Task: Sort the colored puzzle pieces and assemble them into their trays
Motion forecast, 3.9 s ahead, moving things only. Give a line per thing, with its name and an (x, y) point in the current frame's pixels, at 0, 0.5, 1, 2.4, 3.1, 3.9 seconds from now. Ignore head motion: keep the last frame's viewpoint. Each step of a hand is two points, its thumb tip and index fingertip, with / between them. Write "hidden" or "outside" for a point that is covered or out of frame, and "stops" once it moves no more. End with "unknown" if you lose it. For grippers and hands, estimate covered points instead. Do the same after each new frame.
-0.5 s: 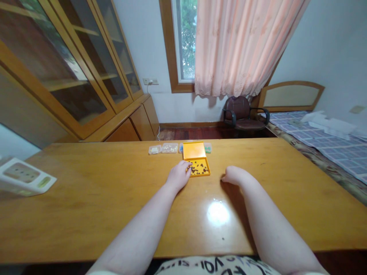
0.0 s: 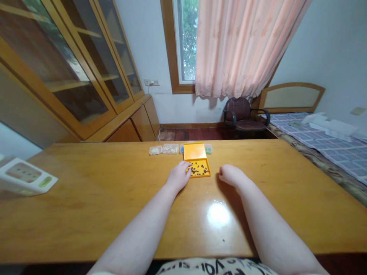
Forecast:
left hand: (190, 169)/(192, 165) (190, 169)/(191, 162) (193, 179)/(186, 153) (195, 185)/(193, 158) (193, 176)/(193, 160) (191, 170)/(191, 159)
right hand: (222, 176)/(222, 177) (207, 167)/(207, 167) (204, 167)/(208, 155) (211, 159)/(214, 152) (202, 177)/(198, 166) (219, 155)/(218, 150)

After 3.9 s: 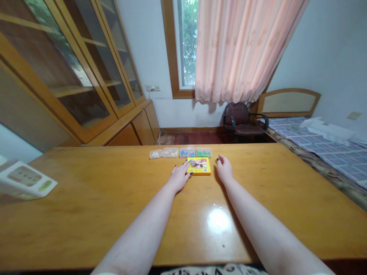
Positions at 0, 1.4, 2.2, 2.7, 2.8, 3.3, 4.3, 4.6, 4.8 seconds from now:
clear case of green pieces: (203, 153) (212, 154) (197, 161) (196, 161) (197, 162) (197, 162) (198, 164) stops
left hand: (190, 173)/(191, 163) (190, 173)/(192, 163) (191, 174)/(189, 162) (192, 175)/(191, 165) (193, 175)/(191, 165) (193, 175)/(191, 164) (193, 175)/(191, 164) (189, 179)/(188, 164) (183, 168)/(182, 159)
right hand: (218, 159)/(218, 154) (216, 159)/(213, 154) (201, 166)/(199, 165) (200, 168)/(200, 167) (200, 168)/(201, 167) (201, 170)/(203, 154) (204, 171)/(207, 153) (208, 162)/(207, 153) (209, 160)/(207, 152)

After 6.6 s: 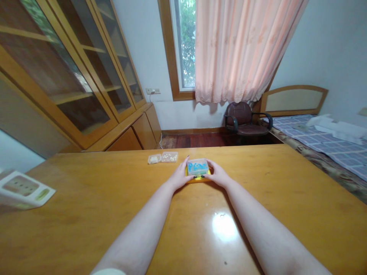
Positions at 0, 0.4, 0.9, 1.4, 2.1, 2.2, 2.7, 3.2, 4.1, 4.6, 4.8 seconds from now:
clear case of cream pieces: (169, 157) (169, 157) (169, 157) (174, 159) (179, 162) (179, 162) (195, 159) (197, 163) stops
left hand: (193, 177)/(189, 157) (192, 176)/(189, 158) (191, 177)/(188, 156) (176, 166)/(176, 159) (177, 167)/(177, 160) (178, 167)/(177, 159) (189, 165)/(190, 155) (192, 171)/(195, 159) (192, 178)/(188, 155) (179, 164)/(177, 152) (163, 160)/(157, 153)

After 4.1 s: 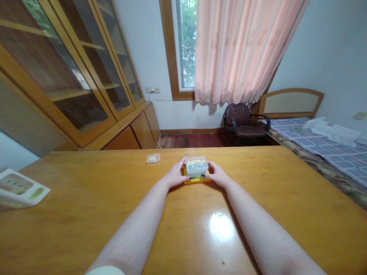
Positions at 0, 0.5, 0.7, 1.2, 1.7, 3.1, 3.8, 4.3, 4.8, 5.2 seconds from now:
yellow puzzle box: (197, 175) (197, 175) (197, 175) (197, 175) (197, 175) hidden (211, 167) (243, 165) (252, 164) (253, 164)
clear case of green pieces: (197, 174) (197, 174) (197, 174) (197, 174) (197, 174) hidden (212, 166) (244, 164) (254, 162) (254, 162)
clear case of blue pieces: (197, 170) (197, 170) (197, 170) (197, 170) (197, 170) hidden (213, 163) (245, 160) (255, 159) (256, 159)
clear case of cream pieces: (197, 164) (197, 164) (197, 164) (197, 164) (197, 164) hidden (214, 159) (246, 156) (257, 155) (257, 155)
small clear case of white pieces: (153, 159) (153, 159) (153, 158) (163, 161) (192, 154) hidden (214, 154) (246, 151) (257, 150) (257, 150)
left hand: (190, 178)/(187, 155) (178, 164)/(176, 152) (162, 160)/(156, 152) (164, 163)/(161, 156) (190, 160)/(189, 148) (175, 159)/(176, 152) (175, 160)/(173, 158) (175, 161)/(173, 159) (176, 162)/(174, 159) (179, 162)/(176, 161)

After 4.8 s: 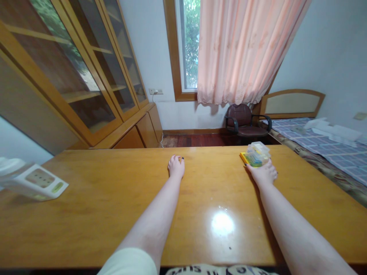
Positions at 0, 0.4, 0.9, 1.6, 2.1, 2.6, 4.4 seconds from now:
clear case of cream pieces: (259, 153) (259, 153) (258, 153) (258, 153) (258, 153) (258, 153) (251, 154)
small clear case of white pieces: (259, 148) (259, 148) (258, 148) (258, 148) (258, 148) (258, 148) (251, 149)
left hand: (182, 160)/(180, 158) (185, 160)/(182, 159) (190, 174)/(186, 166) (201, 173)/(192, 164) (203, 174)/(193, 164) unknown
right hand: (246, 164)/(271, 161) (248, 166)/(273, 164) (246, 174)/(272, 171) (209, 171)/(216, 161) (208, 171)/(216, 162) (208, 171)/(216, 162) (246, 168)/(258, 161)

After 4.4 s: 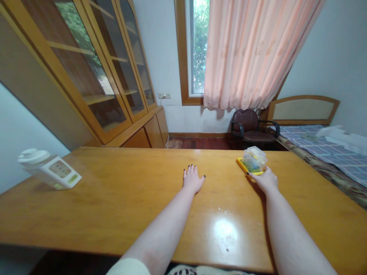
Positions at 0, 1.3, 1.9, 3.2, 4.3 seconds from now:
yellow puzzle box: (251, 167) (210, 165) (206, 161) stops
clear case of green pieces: (252, 165) (210, 163) (206, 159) stops
clear case of blue pieces: (253, 162) (210, 159) (206, 155) stops
clear case of cream pieces: (255, 158) (211, 155) (206, 151) stops
small clear case of white pieces: (255, 153) (211, 151) (206, 147) (202, 147) (203, 169)
left hand: (203, 175)/(196, 167) (203, 175)/(200, 165) (200, 173)/(198, 162) (195, 167)/(192, 162) (201, 168)/(202, 169)
right hand: (248, 172)/(262, 166) (218, 170)/(218, 159) (214, 164)/(213, 155) (203, 152)/(204, 144) (206, 171)/(205, 173)

